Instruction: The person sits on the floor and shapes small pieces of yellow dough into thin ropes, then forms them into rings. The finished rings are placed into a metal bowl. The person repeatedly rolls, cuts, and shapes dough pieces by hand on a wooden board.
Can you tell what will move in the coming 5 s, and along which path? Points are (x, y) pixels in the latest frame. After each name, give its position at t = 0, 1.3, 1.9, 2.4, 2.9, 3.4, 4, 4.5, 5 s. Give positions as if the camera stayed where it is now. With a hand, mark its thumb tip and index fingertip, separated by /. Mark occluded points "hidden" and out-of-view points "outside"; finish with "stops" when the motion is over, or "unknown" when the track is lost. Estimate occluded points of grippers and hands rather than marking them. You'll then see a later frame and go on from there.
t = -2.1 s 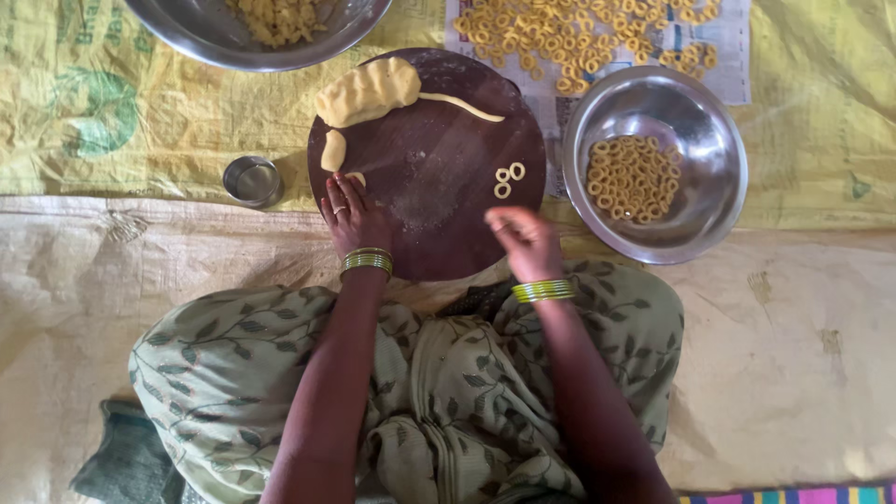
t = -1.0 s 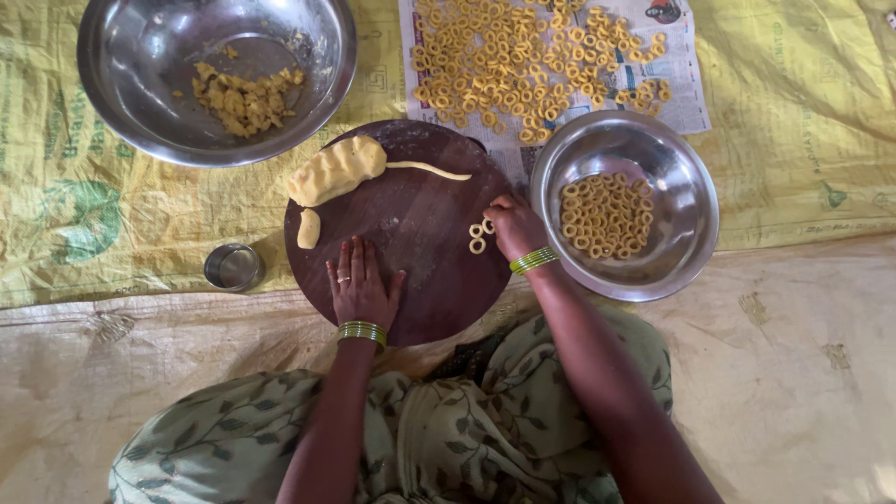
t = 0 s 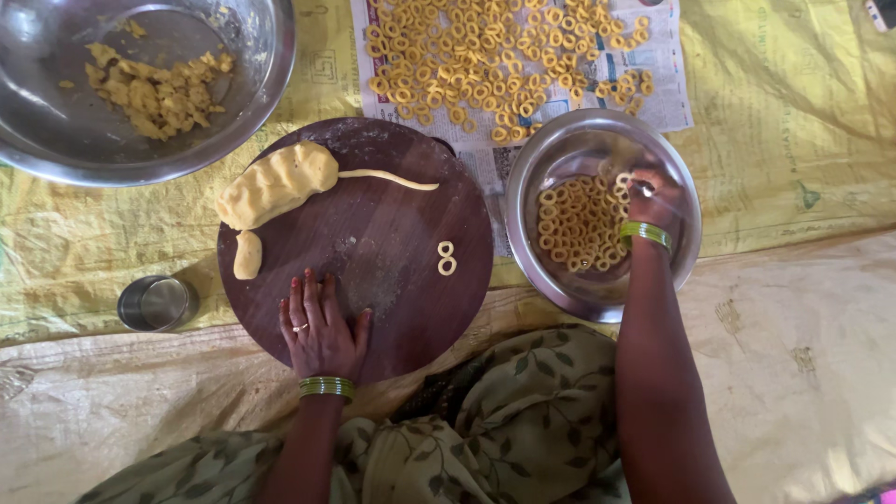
small yellow dough ring: (445, 249) (445, 249) (445, 255) (521, 174) (606, 173) (599, 168) (599, 168) (599, 168) hidden
small yellow dough ring: (447, 266) (447, 266) (447, 266) (447, 266) (447, 266) (447, 266) (451, 271) (512, 198) (611, 175)
right hand: (630, 183)/(638, 172) (649, 167)/(646, 162) (450, 245)/(433, 245) (537, 174)/(538, 167) (622, 176)/(622, 167) (628, 169)/(625, 153) (445, 261)/(435, 256) (526, 199)/(526, 190) (617, 173)/(625, 168)

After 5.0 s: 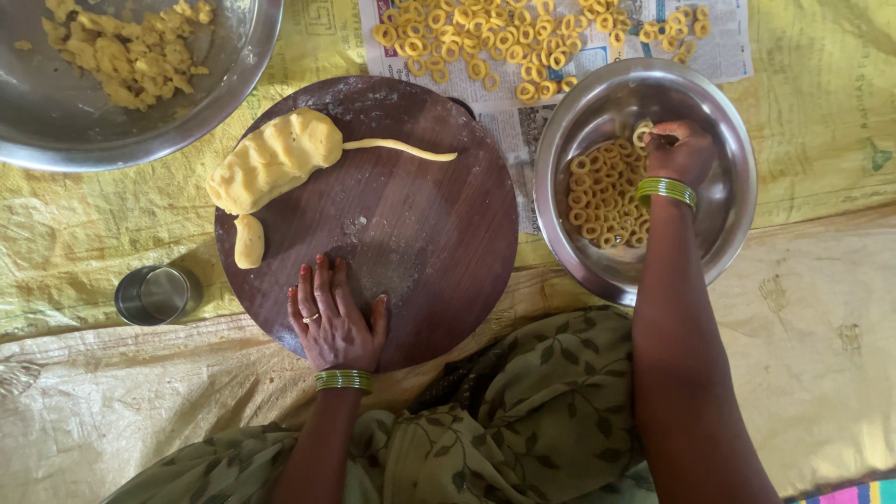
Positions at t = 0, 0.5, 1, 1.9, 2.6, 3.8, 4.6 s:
left hand: (381, 294)/(334, 260) (381, 295)/(332, 261) (388, 297)/(339, 262) (375, 301)/(325, 266) (389, 313)/(376, 288) (403, 315)/(372, 259) (433, 325)/(402, 278)
right hand: (650, 133)/(660, 128) (648, 136)/(654, 121) (675, 118)/(676, 108) (426, 376)/(417, 364) (422, 363)/(413, 351) (461, 331)/(424, 317) (476, 302)/(453, 301)

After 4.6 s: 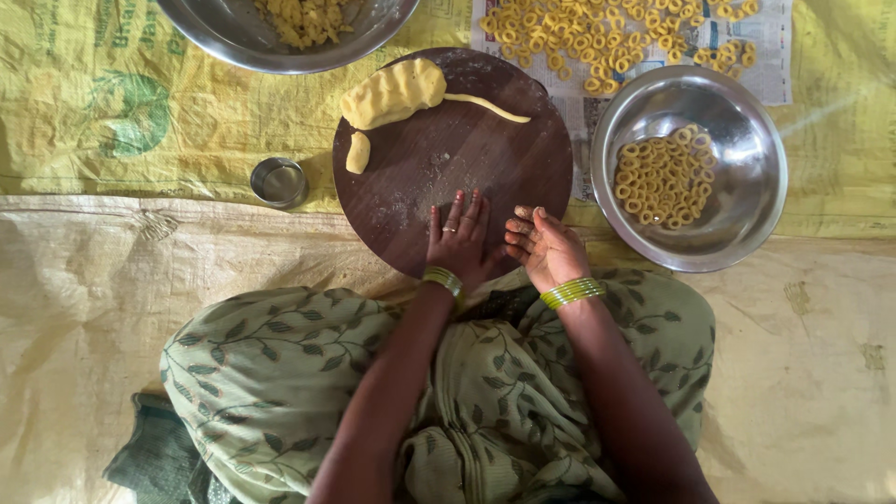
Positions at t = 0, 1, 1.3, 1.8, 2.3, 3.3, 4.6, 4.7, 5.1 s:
small piece of yellow dough: hidden (491, 231) (451, 209) (445, 216) (478, 226) hidden (450, 221) (452, 225) (456, 234)
left hand: (497, 249)/(480, 206) (512, 231)/(499, 187) (427, 201)/(427, 166) (457, 203)/(413, 169) (471, 200)/(455, 163) (443, 226)/(458, 182) (461, 223)/(444, 204) (462, 225)/(446, 209) (467, 247)/(444, 215)
right hand: (543, 211)/(524, 213) (559, 210)/(552, 206) (560, 205)/(553, 201) (561, 204)/(553, 201) (567, 202)/(560, 198) (568, 202)/(561, 198) (557, 203)/(552, 200) stops

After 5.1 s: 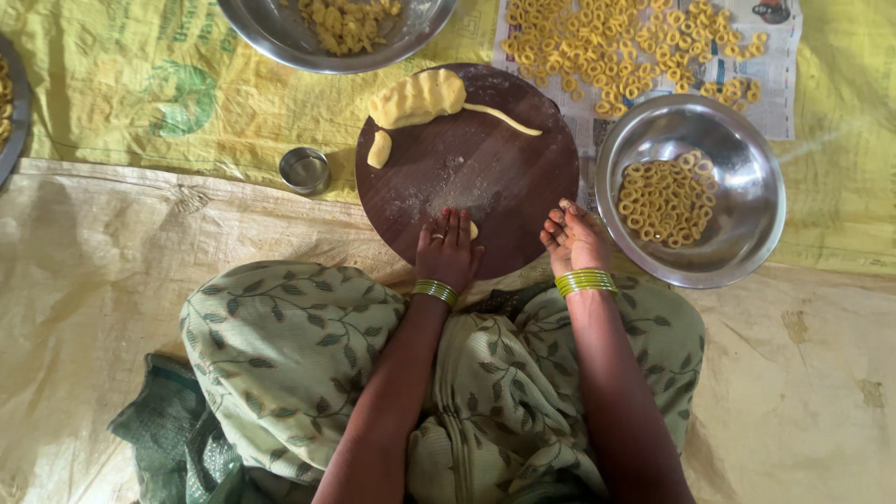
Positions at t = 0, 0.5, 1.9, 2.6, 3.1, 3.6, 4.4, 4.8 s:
small piece of yellow dough: (472, 230) (462, 224) (462, 224) hidden hidden (456, 195) hidden hidden
left hand: (481, 245)/(462, 213) (369, 195)/(424, 170) (447, 212)/(444, 217) (504, 198)/(507, 159) (495, 247)/(495, 200) (499, 171)/(507, 127) (533, 177)/(535, 129) (475, 187)/(466, 140)
right hand: (570, 208)/(566, 204) (564, 211)/(548, 212) (587, 207)/(539, 205) (497, 285)/(512, 233) (505, 271)/(510, 229) (518, 271)/(509, 239) (537, 272)/(508, 235) (538, 272)/(507, 233)

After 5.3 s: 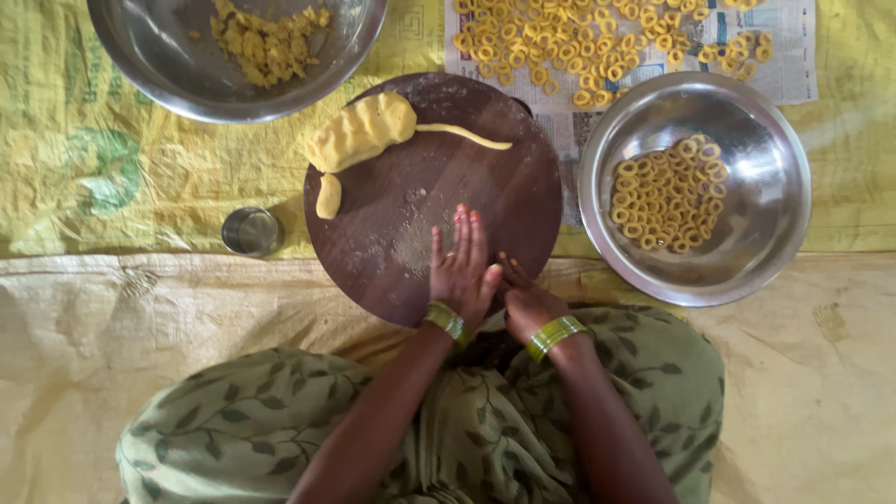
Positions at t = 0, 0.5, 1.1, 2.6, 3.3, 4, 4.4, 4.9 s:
small piece of yellow dough: hidden hidden hidden hidden hidden (455, 274) (464, 195) (454, 245)
left hand: (498, 263)/(472, 217) (482, 166)/(466, 115) (472, 306)/(440, 265) (487, 244)/(466, 200) (509, 141)/(486, 90) (485, 279)/(473, 233) (522, 142)/(506, 93) (494, 224)/(477, 179)
right hand: (522, 310)/(493, 272) (520, 307)/(492, 267) (509, 308)/(488, 265) (500, 303)/(487, 261) (502, 295)/(488, 256) (507, 297)/(492, 262) stops

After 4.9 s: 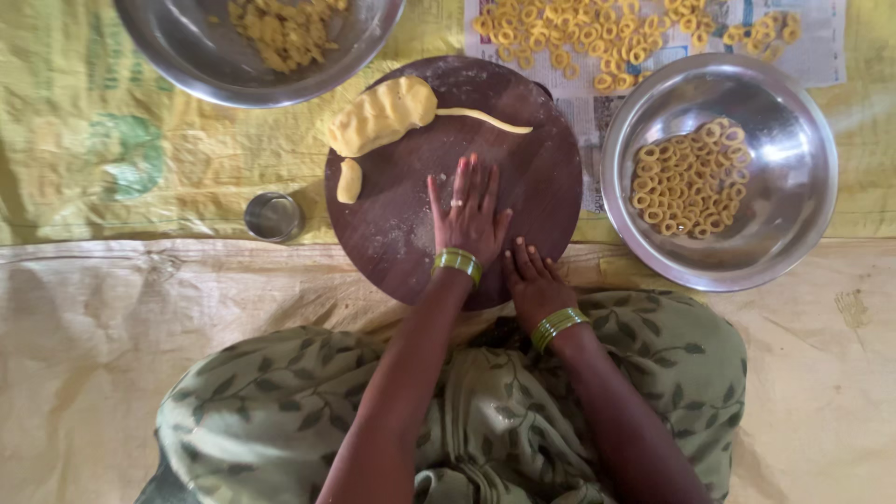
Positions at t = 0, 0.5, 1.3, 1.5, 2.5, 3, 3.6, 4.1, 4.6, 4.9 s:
small piece of yellow dough: (470, 228) (459, 280) (455, 259) (452, 258) (453, 262) stops
left hand: (510, 207)/(494, 162) (475, 312)/(464, 248) (444, 261)/(439, 253) (435, 259)/(431, 251) (435, 235)/(433, 230) (442, 216)/(420, 178) (511, 215)/(479, 169) (524, 310)/(509, 253) (512, 153)/(485, 94) (531, 304)/(512, 240)
right hand: (521, 287)/(508, 251) (517, 284)/(504, 266) (464, 277)/(458, 258) (462, 279)/(462, 265) (533, 270)/(522, 254) (555, 256)/(546, 242) (549, 224)/(541, 212) stops

